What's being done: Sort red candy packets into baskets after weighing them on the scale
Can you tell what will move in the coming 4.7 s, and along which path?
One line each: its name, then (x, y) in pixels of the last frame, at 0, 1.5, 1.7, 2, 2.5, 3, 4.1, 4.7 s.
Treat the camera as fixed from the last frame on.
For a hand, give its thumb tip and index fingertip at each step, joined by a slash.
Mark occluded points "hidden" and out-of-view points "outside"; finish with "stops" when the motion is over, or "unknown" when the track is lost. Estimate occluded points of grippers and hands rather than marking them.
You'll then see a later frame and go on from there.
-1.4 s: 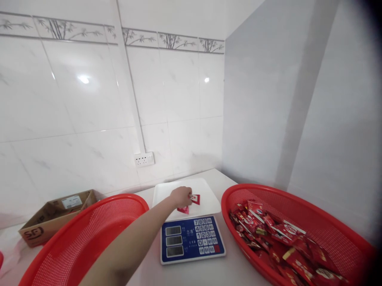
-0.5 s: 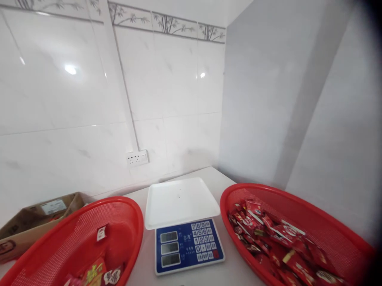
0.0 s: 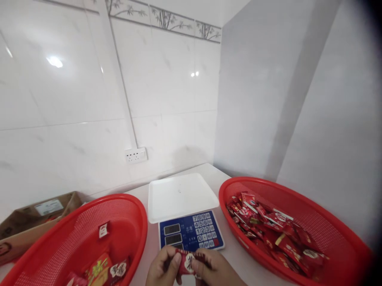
red candy packet with white emblem: (189, 264) (178, 191) stops
red candy packet with white emblem: hidden hidden hidden (254, 203) (201, 218) (194, 215) (196, 197) (196, 197)
red and black candy packet: hidden hidden hidden hidden (216, 251) (209, 239) (194, 218) (196, 224)
small red candy packet: hidden hidden hidden hidden (201, 242) (203, 226) (196, 209) (212, 207)

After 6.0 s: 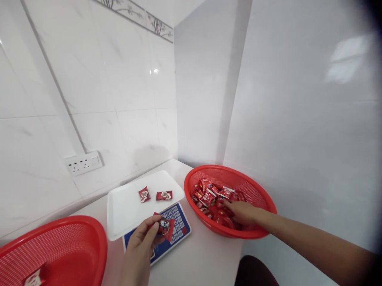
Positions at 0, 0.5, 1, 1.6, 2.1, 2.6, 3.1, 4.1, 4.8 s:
red and black candy packet: (165, 227) (163, 227) (163, 232) (155, 240) (159, 251) (145, 248) (147, 255) (120, 237) (153, 235)
red and yellow biscuit packet: hidden (231, 198) (199, 216) (173, 207) (167, 219) (155, 218) (159, 214) (159, 207) (149, 206)
dark red candy packet with white emblem: hidden (220, 193) (182, 209) hidden hidden (178, 223) (179, 226) (176, 218) (169, 211)
left hand: (158, 222)/(159, 217) (158, 220)/(158, 217) (156, 218)/(158, 214) (152, 220)/(150, 215) (153, 219)/(163, 219) (141, 219)/(148, 211) (147, 219)/(157, 212) (110, 222)/(120, 223) (149, 221)/(159, 226)
right hand: (235, 222)/(221, 205) (224, 194)/(219, 191) (187, 209)/(181, 200) (166, 199)/(167, 190) (161, 210)/(165, 200) (163, 215)/(168, 220) (162, 213)/(165, 222) (160, 205)/(165, 211) (166, 197)/(162, 195)

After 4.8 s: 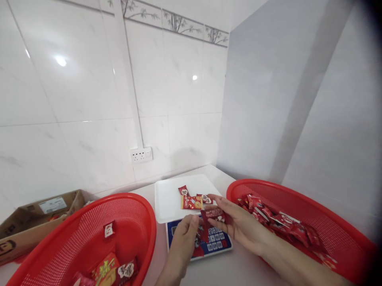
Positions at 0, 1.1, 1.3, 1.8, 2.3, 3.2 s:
red and black candy packet: (201, 230) (199, 248) (203, 250) (193, 231) (184, 216) outside
dark red candy packet with white emblem: (213, 214) (208, 225) (211, 228) (209, 226) (196, 190) (196, 190)
left hand: (199, 215)/(205, 223) (204, 220)/(208, 225) (203, 221)/(206, 230) (199, 218)/(202, 231) (188, 213)/(181, 201) outside
right hand: (216, 198)/(209, 196) (221, 231)/(206, 212) (212, 229)/(207, 229) (207, 223)/(209, 230) (203, 205)/(201, 193) outside

